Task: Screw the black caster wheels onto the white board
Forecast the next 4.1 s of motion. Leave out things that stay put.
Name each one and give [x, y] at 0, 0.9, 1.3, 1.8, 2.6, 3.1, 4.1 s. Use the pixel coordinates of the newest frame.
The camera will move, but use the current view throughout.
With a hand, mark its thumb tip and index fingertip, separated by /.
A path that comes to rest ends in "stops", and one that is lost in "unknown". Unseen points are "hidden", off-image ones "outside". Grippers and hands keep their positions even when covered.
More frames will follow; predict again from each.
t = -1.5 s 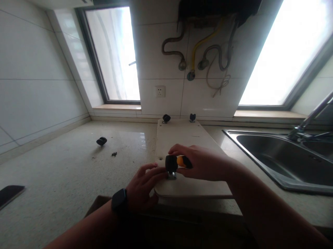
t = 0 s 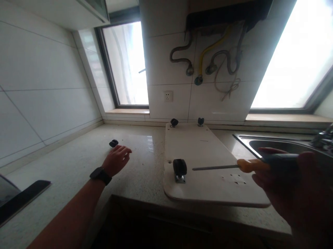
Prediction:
orange and black screwdriver: [255, 165] [246, 178] [242, 180] [242, 183] [242, 188] [242, 191] [243, 199]
small dark screw: hidden hidden hidden hidden [148, 150] [176, 186] [175, 186]
left hand: [128, 155]/[132, 154] [124, 157]/[123, 157] [124, 157]/[123, 157] [124, 157]/[123, 157] [149, 154]/[147, 142] [173, 191]/[176, 168] [173, 188]/[183, 172]
right hand: [298, 148]/[256, 154] [285, 171]/[265, 172] [278, 172]/[257, 173] [284, 182]/[258, 177] [284, 182]/[256, 178] [291, 187]/[256, 182] [291, 206]/[260, 189]

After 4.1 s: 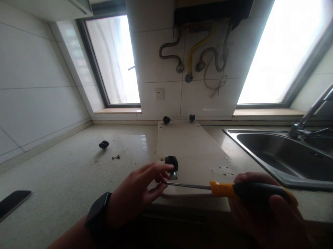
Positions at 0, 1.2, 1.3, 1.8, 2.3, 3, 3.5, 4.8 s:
orange and black screwdriver: [229, 190] [221, 156] [219, 157] [211, 153] [197, 145] [178, 142] [177, 141] [180, 143]
small dark screw: [165, 183] [177, 175] [176, 176] [175, 178] [174, 179] [172, 183] [170, 184] [169, 185]
left hand: [164, 185]/[173, 168] [156, 174]/[160, 164] [155, 174]/[158, 164] [155, 173]/[158, 164] [155, 174]/[157, 161] [164, 203]/[159, 161] stops
right hand: [269, 191]/[243, 178] [240, 145]/[234, 140] [236, 144]/[230, 139] [224, 139]/[219, 137] [197, 132]/[194, 119] [177, 130]/[167, 119] [184, 125]/[162, 110] [185, 123]/[169, 113]

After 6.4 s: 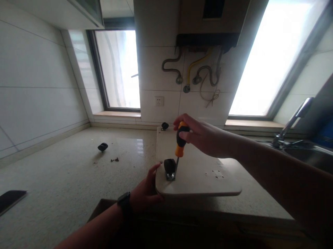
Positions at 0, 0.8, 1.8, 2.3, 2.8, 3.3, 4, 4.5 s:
left hand: [164, 201]/[159, 164] [164, 201]/[159, 164] [165, 200]/[159, 164] [164, 201]/[159, 164] [164, 200]/[159, 164] [162, 184]/[163, 164] [189, 152]/[186, 150] [190, 151]/[183, 150]
right hand: [178, 133]/[174, 129] [176, 140]/[177, 132] [182, 141]/[165, 124] [179, 137]/[168, 127] [176, 133]/[181, 131] [173, 136]/[185, 133] [183, 137]/[171, 125] [174, 133]/[176, 128]

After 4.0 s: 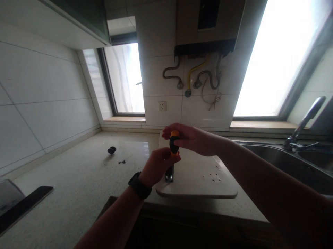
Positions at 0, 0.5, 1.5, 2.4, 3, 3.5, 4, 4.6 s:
right hand: [174, 145]/[164, 134] [166, 141]/[170, 136] [170, 144]/[171, 133] [170, 142]/[168, 134] [169, 139]/[168, 134] [172, 139]/[174, 131] [172, 141]/[173, 132] [174, 142]/[172, 134]

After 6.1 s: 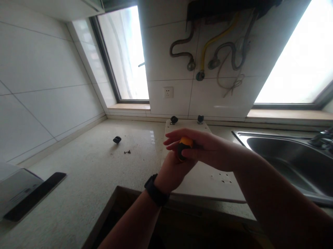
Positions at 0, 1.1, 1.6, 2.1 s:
left hand: [198, 158]/[193, 157] [197, 162]/[186, 156] [195, 158]/[190, 149] [196, 160]/[190, 152]
right hand: [181, 153]/[166, 138] [172, 149]/[180, 142] [182, 145]/[172, 135] [181, 147]/[185, 142]

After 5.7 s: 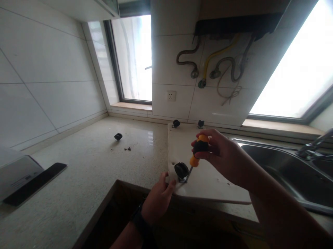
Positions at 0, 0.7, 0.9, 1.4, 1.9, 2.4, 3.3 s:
orange and black screwdriver: [197, 155] [195, 154] [194, 156] [194, 156] [193, 162] [193, 156] [198, 159]
right hand: [195, 153]/[197, 138] [202, 155]/[194, 139] [194, 157]/[192, 143] [198, 152]/[193, 139] [200, 147]/[202, 156] [192, 137]/[188, 136] [197, 152]/[198, 140]

